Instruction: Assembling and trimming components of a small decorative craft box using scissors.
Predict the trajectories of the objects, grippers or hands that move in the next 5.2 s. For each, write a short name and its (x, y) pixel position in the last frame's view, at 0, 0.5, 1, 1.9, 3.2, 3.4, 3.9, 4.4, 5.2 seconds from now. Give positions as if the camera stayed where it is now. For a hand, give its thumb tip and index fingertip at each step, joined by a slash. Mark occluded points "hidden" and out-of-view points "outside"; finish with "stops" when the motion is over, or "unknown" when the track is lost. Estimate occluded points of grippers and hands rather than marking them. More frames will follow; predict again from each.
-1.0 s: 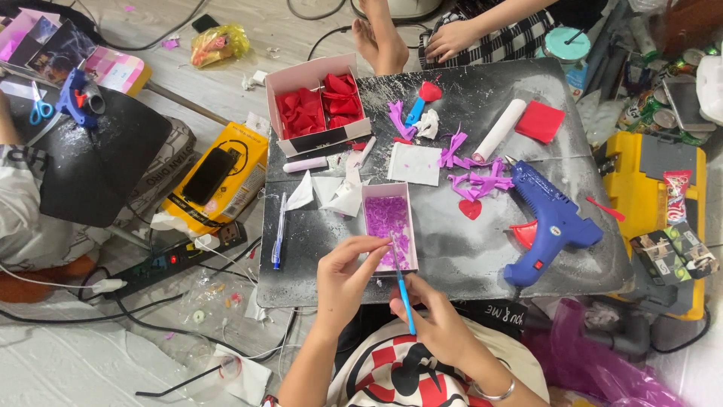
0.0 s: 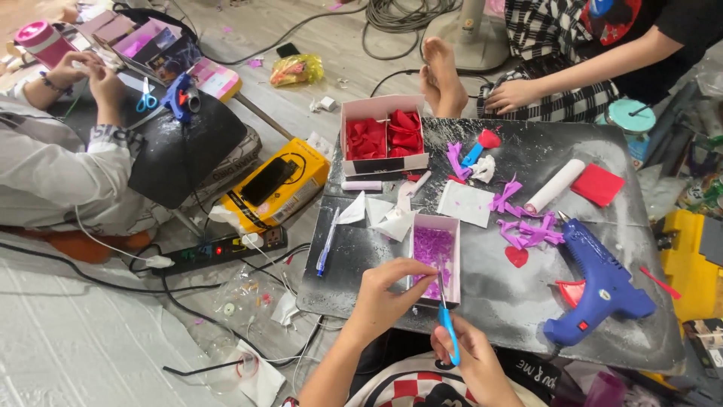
blue-handled scissors: (445, 312) (445, 317) (430, 323) (423, 316) (426, 315) (428, 315) (442, 312) stops
small purple paper piece: (437, 271) (428, 277) (426, 299) (422, 297) (423, 293) (423, 293) hidden hidden hidden
left hand: (428, 285)/(433, 272) (422, 285)/(425, 277) (421, 293)/(422, 287) (421, 290)/(420, 285) (422, 287)/(425, 276) (419, 289)/(423, 277) (420, 283)/(423, 273) (427, 293)/(430, 282) (425, 288)/(432, 277)
right hand: (438, 329)/(432, 340) (440, 335)/(431, 341) (420, 346)/(418, 336) (420, 333)/(408, 334) (426, 331)/(416, 348) (428, 331)/(418, 350) (442, 323)/(428, 347) (438, 334)/(435, 346) (441, 331)/(443, 349)

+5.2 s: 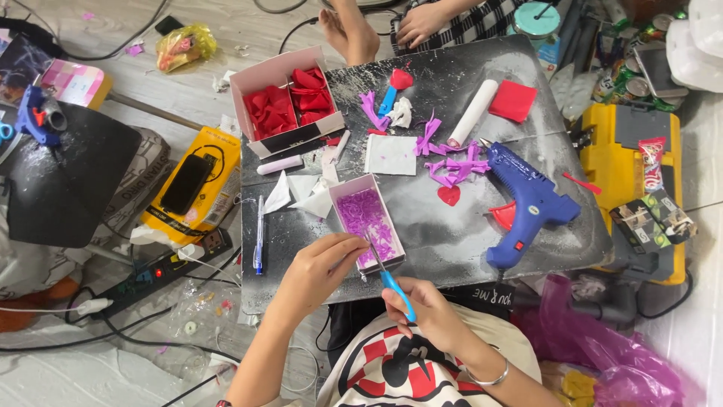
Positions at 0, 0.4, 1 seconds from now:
blue-handled scissors: (386, 276) (387, 273) (434, 235)
left hand: (358, 256)/(363, 243) (362, 250)/(365, 237) (385, 279)/(386, 263)
right hand: (386, 294)/(392, 310) (387, 290)/(393, 310) (443, 257)/(451, 244)

